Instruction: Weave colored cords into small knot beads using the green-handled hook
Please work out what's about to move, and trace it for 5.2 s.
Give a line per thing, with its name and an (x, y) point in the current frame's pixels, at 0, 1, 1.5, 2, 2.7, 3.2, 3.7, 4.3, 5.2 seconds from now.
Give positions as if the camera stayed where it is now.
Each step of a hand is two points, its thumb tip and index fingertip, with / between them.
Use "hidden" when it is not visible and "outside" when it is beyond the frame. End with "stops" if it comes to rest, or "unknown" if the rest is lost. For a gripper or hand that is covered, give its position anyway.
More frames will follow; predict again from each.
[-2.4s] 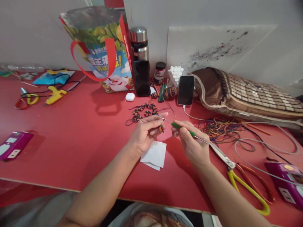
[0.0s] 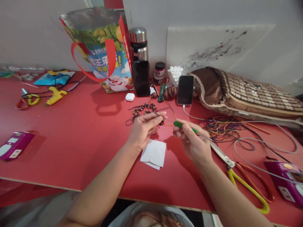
green-handled crochet hook: (185, 127) (181, 132) (182, 130) (184, 132) (185, 128) (185, 128) (180, 133) (184, 130) (185, 131)
multicolored woven cord knot: (160, 123) (164, 129) (158, 129) (153, 131) (162, 130) (160, 126) (166, 129) (159, 130) (153, 131)
left hand: (165, 119)/(166, 113) (169, 122)/(168, 114) (163, 123)/(164, 113) (156, 124)/(163, 117) (167, 125)/(167, 113) (165, 121)/(166, 112) (171, 122)/(168, 113) (163, 125)/(166, 115) (156, 125)/(161, 118)
right hand: (183, 125)/(179, 120) (174, 132)/(170, 123) (179, 130)/(174, 123) (180, 132)/(175, 127) (184, 126)/(179, 121) (184, 125)/(178, 121) (175, 130)/(169, 123) (181, 128)/(175, 122) (182, 130)/(177, 125)

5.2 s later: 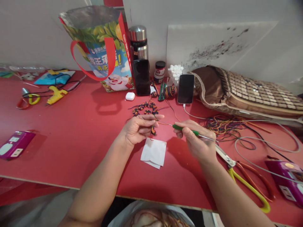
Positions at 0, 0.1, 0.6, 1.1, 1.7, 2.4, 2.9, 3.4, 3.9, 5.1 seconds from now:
green-handled crochet hook: (186, 130) (187, 131) (185, 126) (189, 130) (194, 136) (185, 137) (185, 135) (197, 134) (189, 129) (189, 129)
multicolored woven cord knot: (153, 131) (153, 131) (164, 129) (172, 132) (171, 131) (168, 143) (160, 137) (157, 136) (158, 136) (164, 132)
left hand: (157, 124)/(161, 118) (156, 125)/(162, 118) (170, 124)/(169, 113) (176, 124)/(174, 120) (186, 141)/(178, 117) (176, 150)/(170, 142) (164, 139)/(159, 144) (163, 137)/(160, 139) (164, 139)/(158, 137) (164, 137)/(158, 138)

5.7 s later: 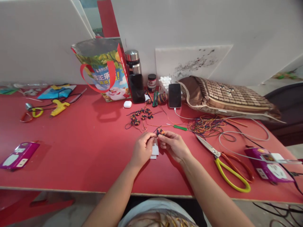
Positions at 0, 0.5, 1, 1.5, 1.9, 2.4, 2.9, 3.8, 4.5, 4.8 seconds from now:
multicolored woven cord knot: (159, 132) (161, 132) (160, 132) (159, 136) (158, 135) (154, 138) (151, 142) (154, 138) (154, 139) (155, 141)
left hand: (154, 138)/(157, 140) (152, 139)/(157, 142) (152, 139)/(155, 141) (157, 137)/(158, 136) (158, 138)/(157, 135) (156, 136)/(155, 137) (156, 137)/(155, 138) (154, 136)/(153, 132) (160, 142)/(155, 139) (162, 145)/(156, 142)

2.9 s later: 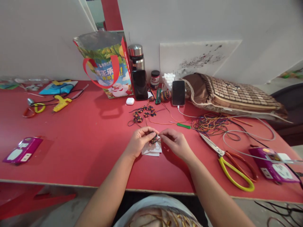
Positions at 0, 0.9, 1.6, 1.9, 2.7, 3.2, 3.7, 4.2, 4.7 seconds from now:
multicolored woven cord knot: (154, 139) (157, 135) (158, 136) (158, 138) (159, 136) (159, 133) (157, 135) (161, 134) (161, 136)
left hand: (160, 134)/(158, 135) (158, 133)/(157, 129) (164, 139)/(158, 136) (166, 142)/(159, 139) (164, 140)/(159, 135) (159, 135)/(156, 128) (160, 134)/(157, 133) (162, 135)/(158, 135) (164, 139)/(159, 136)
right hand: (161, 136)/(159, 138) (164, 132)/(162, 134) (163, 134)/(160, 135) (165, 134)/(162, 137) (165, 133)/(162, 135) (164, 133)/(160, 132) (160, 134)/(165, 141) (161, 135)/(163, 137) (164, 132)/(165, 137)

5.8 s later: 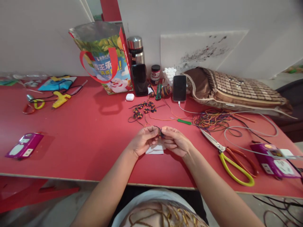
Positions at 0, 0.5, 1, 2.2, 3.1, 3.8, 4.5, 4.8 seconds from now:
multicolored woven cord knot: (160, 133) (158, 129) (157, 127) (155, 127) (155, 125) (153, 125) (156, 128) (156, 129)
left hand: (161, 132)/(157, 133) (160, 132)/(156, 131) (158, 130)/(155, 128) (158, 127)/(156, 127) (155, 124)/(155, 125) (154, 124)/(152, 124) (158, 126)/(155, 124) (155, 125)/(153, 122)
right hand: (162, 131)/(164, 134) (161, 130)/(163, 133) (166, 126)/(165, 126) (159, 134)/(155, 133) (163, 125)/(162, 127) (163, 126)/(161, 127) (159, 128)/(159, 129) (161, 130)/(162, 130)

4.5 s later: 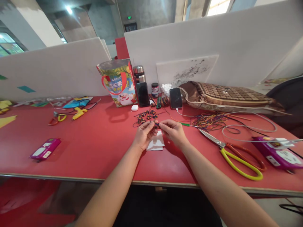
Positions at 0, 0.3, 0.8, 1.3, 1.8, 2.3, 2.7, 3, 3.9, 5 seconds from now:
multicolored woven cord knot: (156, 125) (157, 125) (159, 125) (159, 127) (162, 123) (160, 125) (163, 124) (159, 123) (160, 123) (160, 125)
left hand: (158, 123)/(156, 122) (155, 121)/(154, 121) (157, 122)/(158, 122) (160, 125)/(156, 127) (161, 128)/(164, 124) (161, 126)/(160, 125) (164, 123)/(162, 121) (161, 121)/(157, 122) (159, 123)/(157, 122) (161, 124)/(159, 122)
right hand: (158, 123)/(160, 127) (160, 123)/(162, 127) (162, 125)/(165, 127) (163, 127)/(165, 128) (159, 126)/(162, 128) (161, 127)/(163, 129) (163, 122)/(164, 121) (164, 123)/(161, 119) (165, 118)/(166, 122) (162, 124)/(165, 125)

